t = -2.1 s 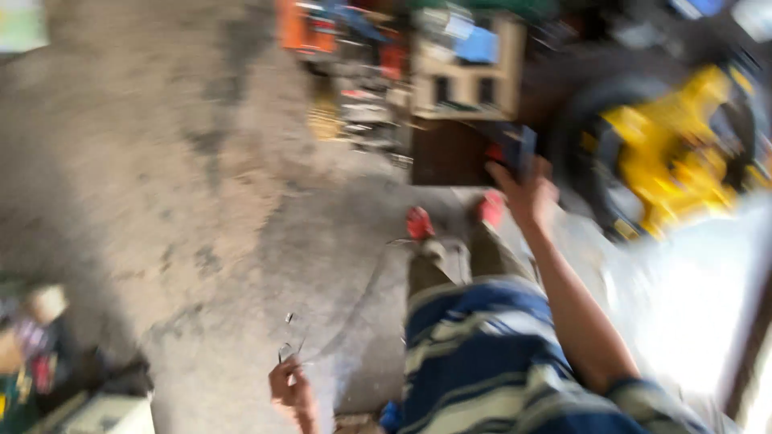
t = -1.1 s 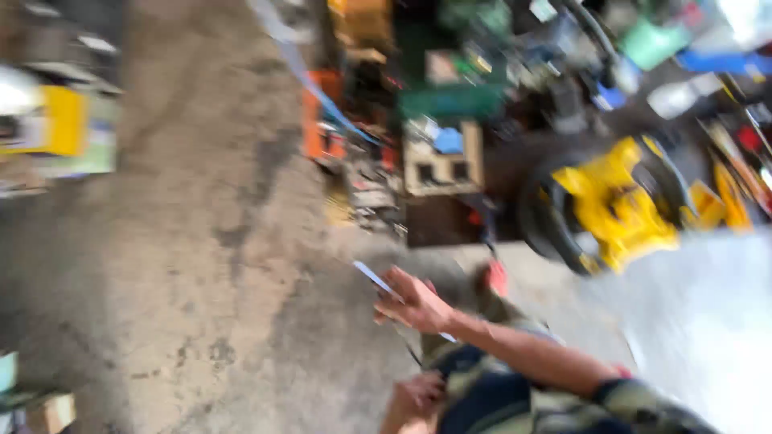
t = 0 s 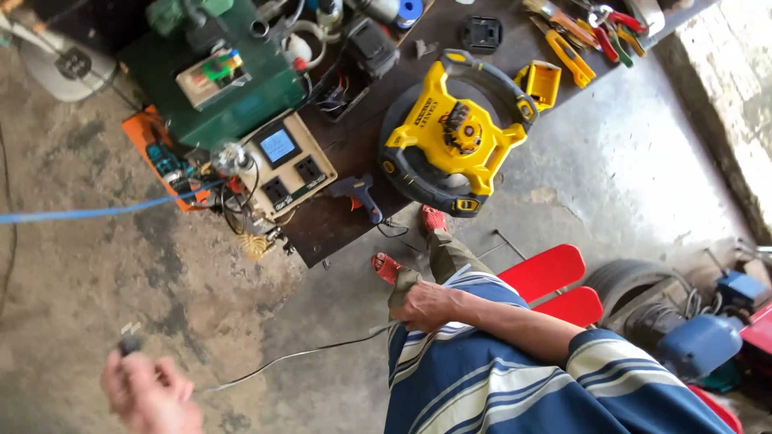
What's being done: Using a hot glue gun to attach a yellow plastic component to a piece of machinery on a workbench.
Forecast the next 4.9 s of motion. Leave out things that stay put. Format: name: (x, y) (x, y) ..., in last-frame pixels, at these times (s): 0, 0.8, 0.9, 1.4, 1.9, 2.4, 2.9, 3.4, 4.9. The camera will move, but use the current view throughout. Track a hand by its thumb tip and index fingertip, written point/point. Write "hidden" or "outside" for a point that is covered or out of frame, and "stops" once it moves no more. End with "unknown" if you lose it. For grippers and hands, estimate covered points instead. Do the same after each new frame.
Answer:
black power plug with cord: (129, 342) (292, 163) (293, 164) (302, 165) (306, 163) stops
translucent white glue stick: (453, 296) (540, 275) (541, 269) (543, 246) (547, 262) (558, 285) (590, 291) (559, 264) (596, 166)
left hand: (148, 355)/(143, 356) (299, 163)/(290, 161) (300, 164)/(292, 162) (306, 166)/(301, 168) (309, 163)/(302, 162) unknown
right hand: (404, 325)/(405, 317) (498, 276)/(503, 274) (498, 270)/(503, 270) (502, 251)/(505, 249) (502, 263)/(506, 262) (527, 287)/(525, 306) (547, 321)/(535, 314) (524, 258)/(514, 250) (625, 195)/(602, 202)

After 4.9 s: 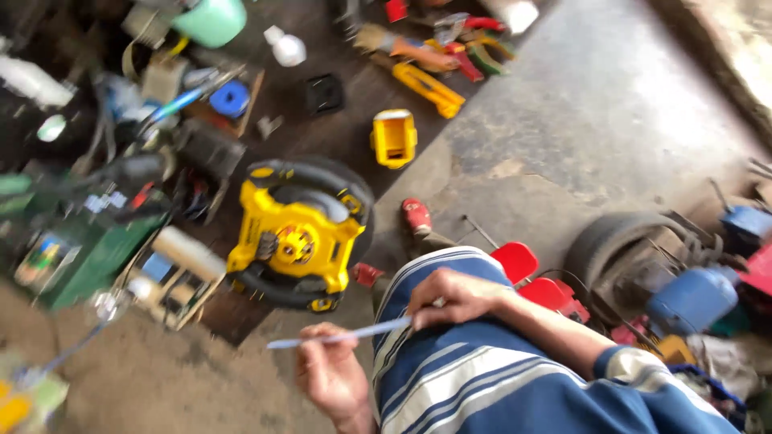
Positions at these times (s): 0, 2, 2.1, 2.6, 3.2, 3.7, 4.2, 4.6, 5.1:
translucent white glue stick: (356, 333) (261, 237) (261, 237) hidden hidden hidden hidden hidden hidden
yellow and black plastic battery socket housing: (393, 137) (393, 137) (393, 137) (389, 140) (573, 123) outside outside outside outside
left hand: (311, 345)/(321, 334) (442, 270)/(390, 252) (457, 239)/(407, 221) (417, 135)/(370, 129) (598, 127)/(606, 78) outside outside outside outside
right hand: (418, 328)/(409, 325) (483, 223)/(482, 221) (497, 212)/(496, 210) (521, 183)/(519, 183) (613, 122)/(611, 71) outside outside outside outside

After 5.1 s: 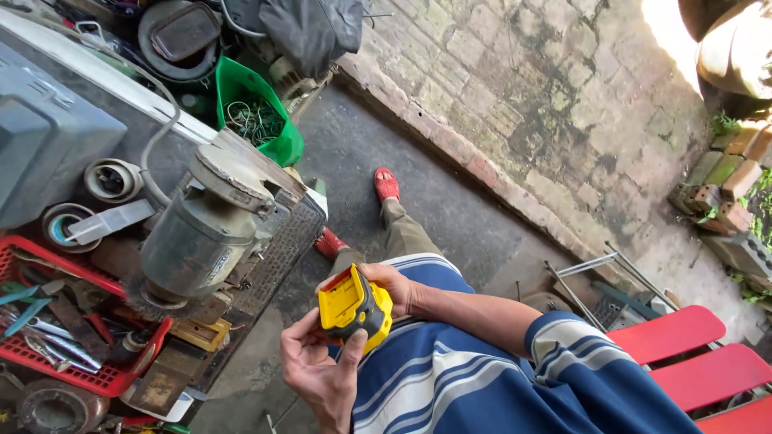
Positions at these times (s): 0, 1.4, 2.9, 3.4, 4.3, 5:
yellow and black plastic battery socket housing: (355, 309) (313, 262) (288, 223) (287, 223) (282, 223) (278, 222)
left hand: (360, 333)/(318, 314) (259, 257)/(274, 250) (276, 246)/(264, 213) (273, 246)/(264, 212) stops
right hand: (359, 267)/(319, 293) (318, 221)/(297, 235) (297, 195)/(288, 198) (295, 193)/(288, 193) (290, 190)/(283, 194) (287, 190)/(281, 196)

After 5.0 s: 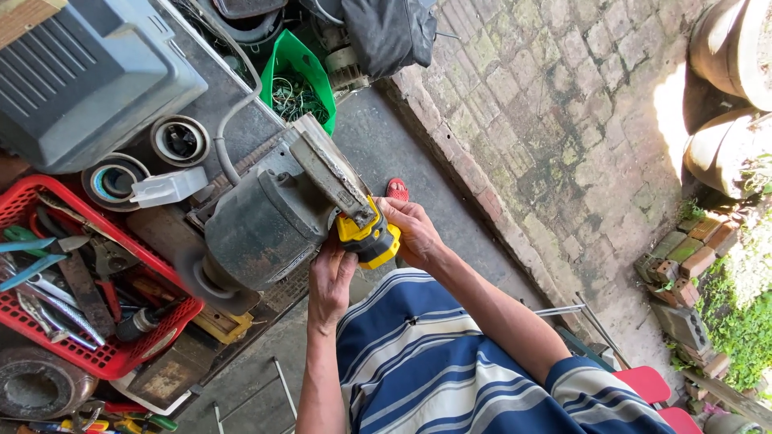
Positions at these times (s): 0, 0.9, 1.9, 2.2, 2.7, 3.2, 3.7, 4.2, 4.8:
left hand: (352, 255)/(346, 218) (350, 257)/(351, 225) (353, 255)/(349, 217) (353, 256)/(349, 218) (353, 256)/(349, 219) (350, 260)/(355, 230) (350, 257)/(351, 224) (352, 256)/(346, 219) (348, 260)/(349, 231)

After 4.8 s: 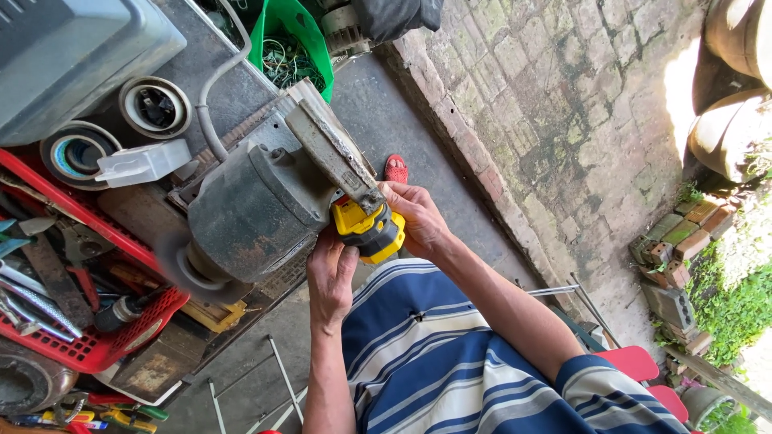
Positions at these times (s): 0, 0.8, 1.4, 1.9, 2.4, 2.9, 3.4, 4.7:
yellow and black plastic battery socket housing: (369, 227) (385, 215) (388, 213) (396, 212) (394, 210) (393, 208) (390, 209) (376, 219)
left hand: (351, 249)/(353, 216) (367, 240)/(353, 196) (370, 239)/(358, 192) (378, 238)/(371, 194) (375, 235)/(369, 194) (375, 231)/(369, 190) (370, 233)/(364, 190) (357, 242)/(347, 197)
right hand: (380, 185)/(368, 194) (399, 179)/(381, 183) (402, 178)/(383, 180) (409, 177)/(388, 177) (408, 176)/(389, 175) (406, 173)/(387, 175) (405, 174)/(386, 177) (391, 179)/(371, 179)

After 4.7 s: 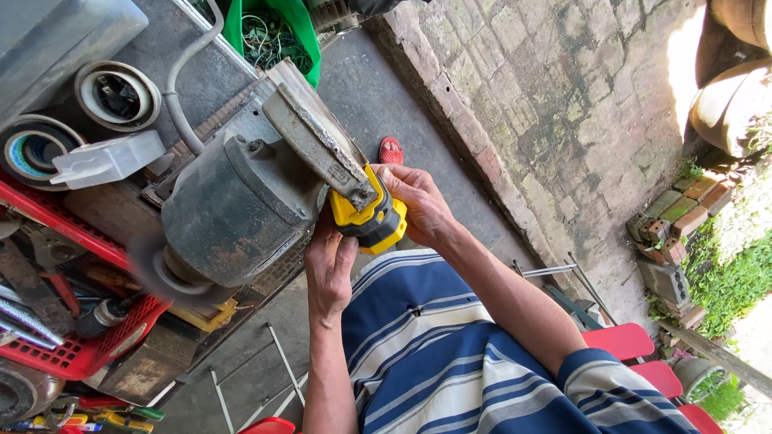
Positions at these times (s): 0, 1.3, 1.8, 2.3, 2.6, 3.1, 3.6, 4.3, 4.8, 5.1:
yellow and black plastic battery socket housing: (369, 213) (386, 201) (383, 203) (373, 209) (370, 210) (367, 213) (380, 205) (387, 202) (373, 210) (367, 213)
left hand: (349, 240)/(336, 191) (366, 229)/(357, 184) (362, 230)/(350, 184) (353, 237)/(339, 188) (351, 237)/(337, 188) (349, 241)/(337, 193) (359, 233)/(347, 185) (367, 229)/(359, 183) (355, 236)/(342, 189) (349, 241)/(338, 194)
right hand: (383, 170)/(363, 170) (400, 162)/(378, 163) (395, 164)/(375, 165) (387, 166)/(366, 167) (384, 168)/(363, 169) (380, 171)/(360, 170) (394, 166)/(374, 167) (400, 163)/(379, 164) (386, 169)/(366, 168) (381, 173)/(360, 171)

